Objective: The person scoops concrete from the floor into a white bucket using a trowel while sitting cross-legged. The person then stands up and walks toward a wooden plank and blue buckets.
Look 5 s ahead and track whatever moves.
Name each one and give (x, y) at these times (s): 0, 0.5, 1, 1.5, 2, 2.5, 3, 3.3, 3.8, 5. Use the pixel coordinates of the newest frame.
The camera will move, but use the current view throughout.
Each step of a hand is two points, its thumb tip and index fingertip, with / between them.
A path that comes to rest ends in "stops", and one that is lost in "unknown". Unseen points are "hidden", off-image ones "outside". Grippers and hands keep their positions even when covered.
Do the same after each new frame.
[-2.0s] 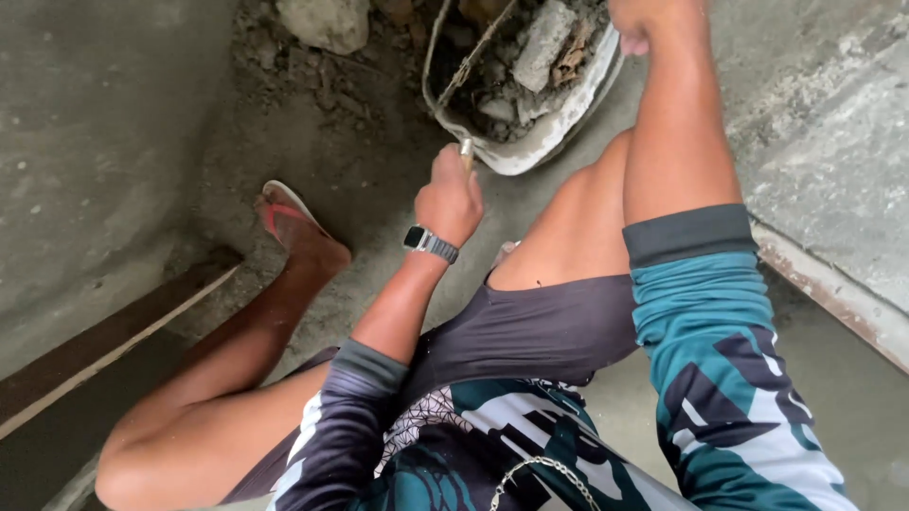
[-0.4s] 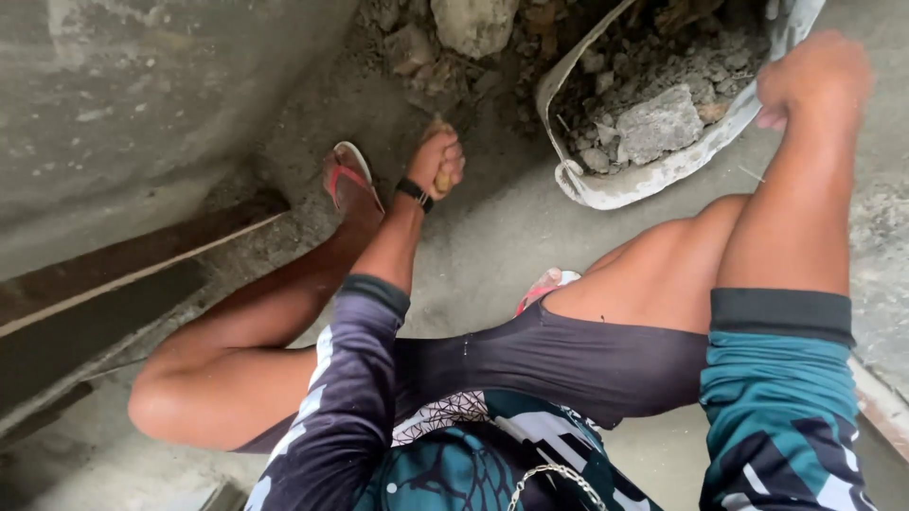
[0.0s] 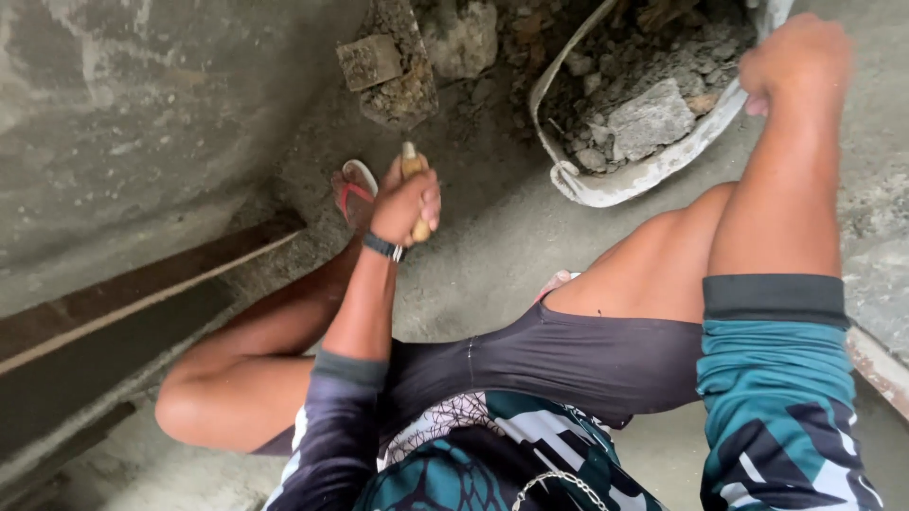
metal trowel with wooden handle: (402, 111) (547, 108) (470, 190) (464, 92) (529, 114) (569, 95) (577, 142) (542, 168) (411, 214) (452, 117)
white plastic bucket: (653, 88) (637, 98) (645, 99) (656, 83) (649, 102) (646, 98) (653, 105) (678, 80) (686, 84) (652, 90)
large pale concrete chunk: (462, 38) (462, 38) (462, 38) (462, 38) (563, 45) (754, 82) stops
small brownish concrete chunk: (369, 61) (651, 57) hidden hidden hidden hidden hidden hidden hidden hidden
left hand: (433, 179)/(425, 172) (568, 191)/(553, 173) (485, 218)/(482, 240) (483, 122)/(472, 133) (543, 190)/(537, 184) (583, 188)/(569, 167) (543, 220)/(534, 208) (503, 244)/(498, 230) (463, 222)/(450, 224) (487, 168)/(482, 172)
right hand: (774, 77)/(763, 97) (760, 101)/(751, 112) (764, 91)/(749, 106) (774, 78)/(768, 97) (746, 65)/(755, 72) (765, 76)/(745, 105) (778, 87)/(768, 105) (804, 46)/(786, 69) (806, 91)/(812, 103) (727, 128)/(736, 141)

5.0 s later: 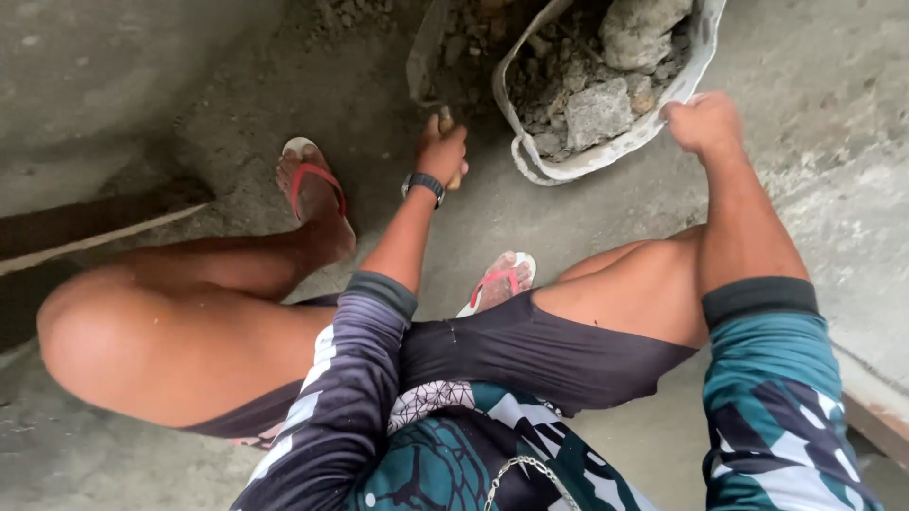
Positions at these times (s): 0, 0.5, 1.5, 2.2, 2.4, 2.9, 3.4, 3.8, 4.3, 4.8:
metal trowel with wooden handle: (426, 71) (450, 71) (521, 96) (471, 65) (477, 50) (495, 11) outside outside (454, 15) (402, 84)
white plastic bucket: (608, 74) (657, 125) (647, 128) (640, 128) (643, 124) (649, 124) (648, 109) (653, 113) (650, 109) (657, 97)
left hand: (459, 131)/(452, 135) (431, 115)/(404, 129) (487, 109)/(474, 119) (452, 95)/(436, 117) (535, 46)/(550, 48) (471, 30)/(457, 50) outside outside (439, 68)/(431, 88) (401, 128)/(405, 106)
right hand: (669, 115)/(673, 127) (706, 152)/(710, 177) (750, 111)/(736, 121) (720, 146)/(731, 158) (728, 133)/(739, 140) (739, 123)/(746, 139) (736, 122)/(747, 128) (744, 112)/(750, 124) (744, 123)/(739, 129) (750, 100)/(743, 112)

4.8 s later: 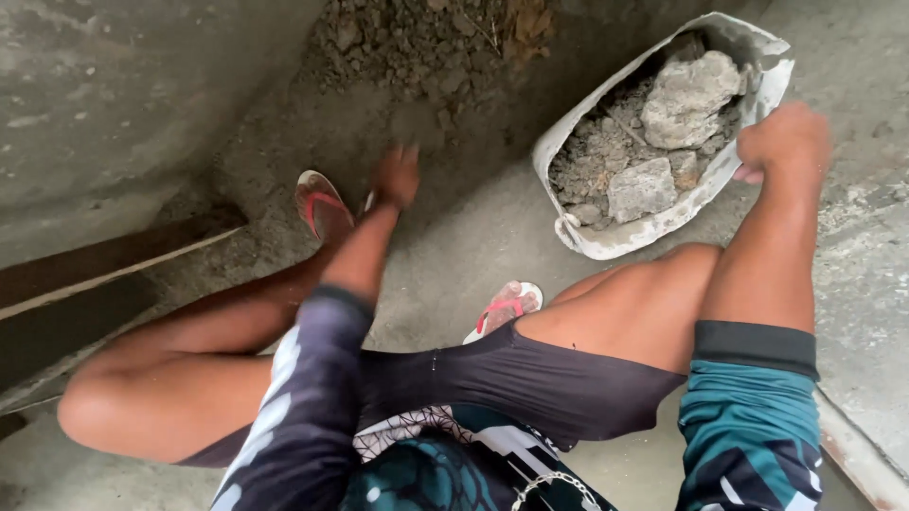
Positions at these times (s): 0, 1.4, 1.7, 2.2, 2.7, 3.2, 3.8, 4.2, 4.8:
metal trowel with wooden handle: (412, 125) (568, 130) (566, 129) (438, 207) (498, 72) (490, 82) (568, 133) (394, 125) (351, 31)
white plastic bucket: (660, 136) (639, 128) (633, 129) (645, 129) (650, 126) (639, 129) (641, 133) (643, 128) (654, 123)
left hand: (411, 165)/(416, 144) (567, 219)/(554, 191) (558, 216)/(548, 193) (456, 243)/(446, 252) (508, 73)/(497, 97) (498, 150)/(487, 150) (575, 219)/(559, 201) (391, 176)/(387, 165) (366, 84)/(359, 73)
right hand: (762, 141)/(757, 153) (759, 59)/(747, 114) (759, 59)/(760, 98) (761, 64)/(762, 107) (772, 63)/(772, 112) (760, 67)/(765, 100) (753, 80)/(757, 99) (756, 69)/(768, 100) (769, 69)/(753, 135)

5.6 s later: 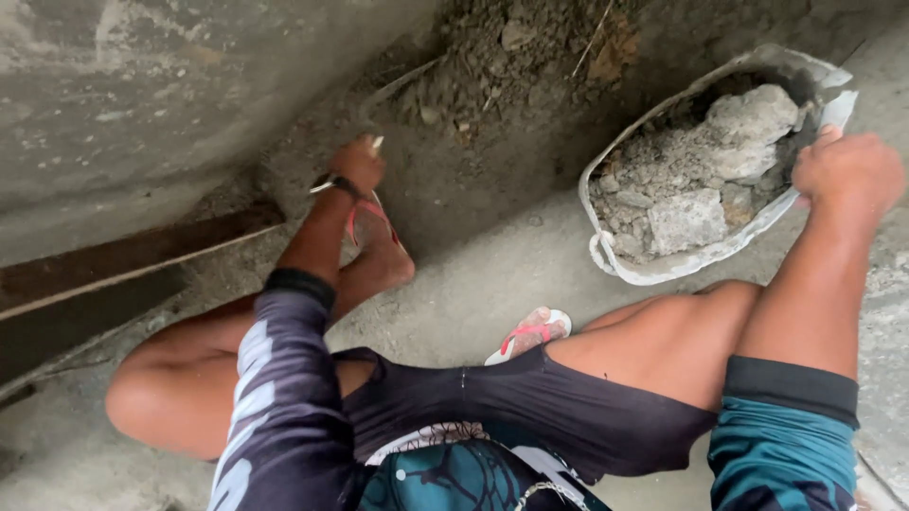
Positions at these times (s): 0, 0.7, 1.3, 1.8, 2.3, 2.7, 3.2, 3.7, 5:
metal trowel with wooden handle: (381, 97) (348, 139) (412, 127) (418, 192) (442, 129) (544, 155) (606, 178) (445, 185) (485, 108)
white plastic bucket: (707, 168) (707, 166) (709, 159) (706, 171) (708, 163) (686, 180) (681, 169) (684, 166) (698, 166)
left hand: (378, 157)/(374, 148) (375, 191)/(368, 190) (464, 167)/(460, 172) (440, 214)/(436, 230) (453, 162)/(440, 173) (527, 240)/(523, 236) (599, 262)/(588, 241) (480, 219)/(480, 221) (473, 131)/(459, 146)
right hand: (826, 134)/(820, 176) (809, 145)/(831, 147) (818, 126)/(819, 167) (808, 151)/(826, 160) (821, 127)/(837, 164) (812, 129)/(818, 153) (800, 150)/(802, 153) (798, 147)/(795, 158) (813, 141)/(812, 184)

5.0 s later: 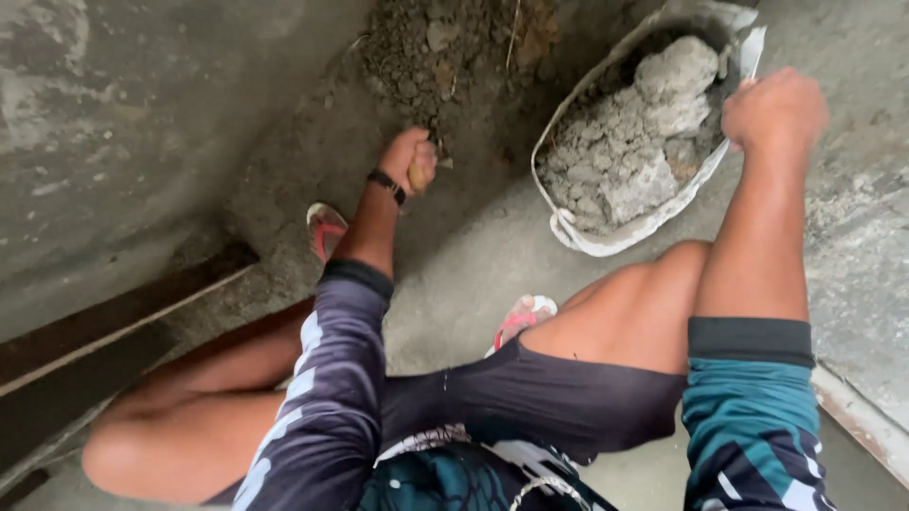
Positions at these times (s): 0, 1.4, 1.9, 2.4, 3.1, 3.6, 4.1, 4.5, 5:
metal trowel with wooden handle: (429, 114) (582, 174) (444, 234) (469, 94) (515, 145) (578, 134) (559, 148) (410, 144) (538, 152)
white plastic bucket: (642, 131) (619, 143) (630, 144) (641, 137) (633, 149) (631, 147) (626, 145) (663, 152) (667, 157)
crumpled gray scrap: hidden hidden hidden hidden hidden hidden hidden (556, 109) (579, 124)
left hand: (423, 137)/(412, 154) (580, 265)/(568, 252) (457, 269)/(452, 280) (469, 111)/(463, 129) (514, 227)/(510, 226) (593, 224)/(576, 204) (552, 231)/(538, 216) (437, 179)/(427, 163) (504, 147)/(502, 145)
right hand: (744, 86)/(752, 127) (723, 98)/(730, 104) (730, 107)/(734, 136) (741, 95)/(748, 130) (729, 106)/(735, 108) (734, 116)/(735, 116) (732, 119)/(737, 115) (755, 168)/(765, 168) (759, 160)/(774, 162)

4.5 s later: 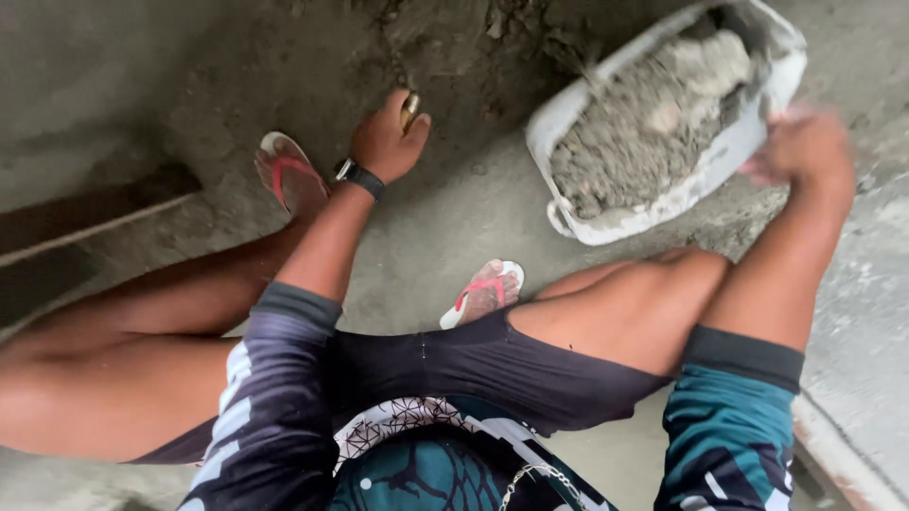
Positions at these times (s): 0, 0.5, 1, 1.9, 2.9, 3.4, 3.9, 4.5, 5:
metal trowel with wooden handle: (401, 71) (539, 104) (403, 91) (601, 89) (515, 88) (403, 231) (376, 171) (339, 91) (394, 102)
white plastic bucket: (665, 125) (667, 131) (664, 132) (655, 134) (654, 141) (690, 156) (670, 135) (658, 166) (659, 160)
crumpled gray scrap: (571, 57) (592, 79) (581, 79) (698, 48) (609, 184) (609, 184) hidden hidden hidden
left hand: (427, 119)/(417, 97) (504, 93)/(501, 91) (397, 123)/(400, 103) (511, 116)/(526, 97) (425, 110)/(410, 90) (389, 225)/(379, 229) unknown
right hand: (751, 155)/(761, 157) (755, 148)/(771, 152) (757, 158)/(770, 162) (765, 130)/(754, 145) (744, 144)/(738, 146) (808, 135)/(788, 168) (767, 135)/(763, 139) (768, 155)/(758, 152) (767, 144)/(762, 141)

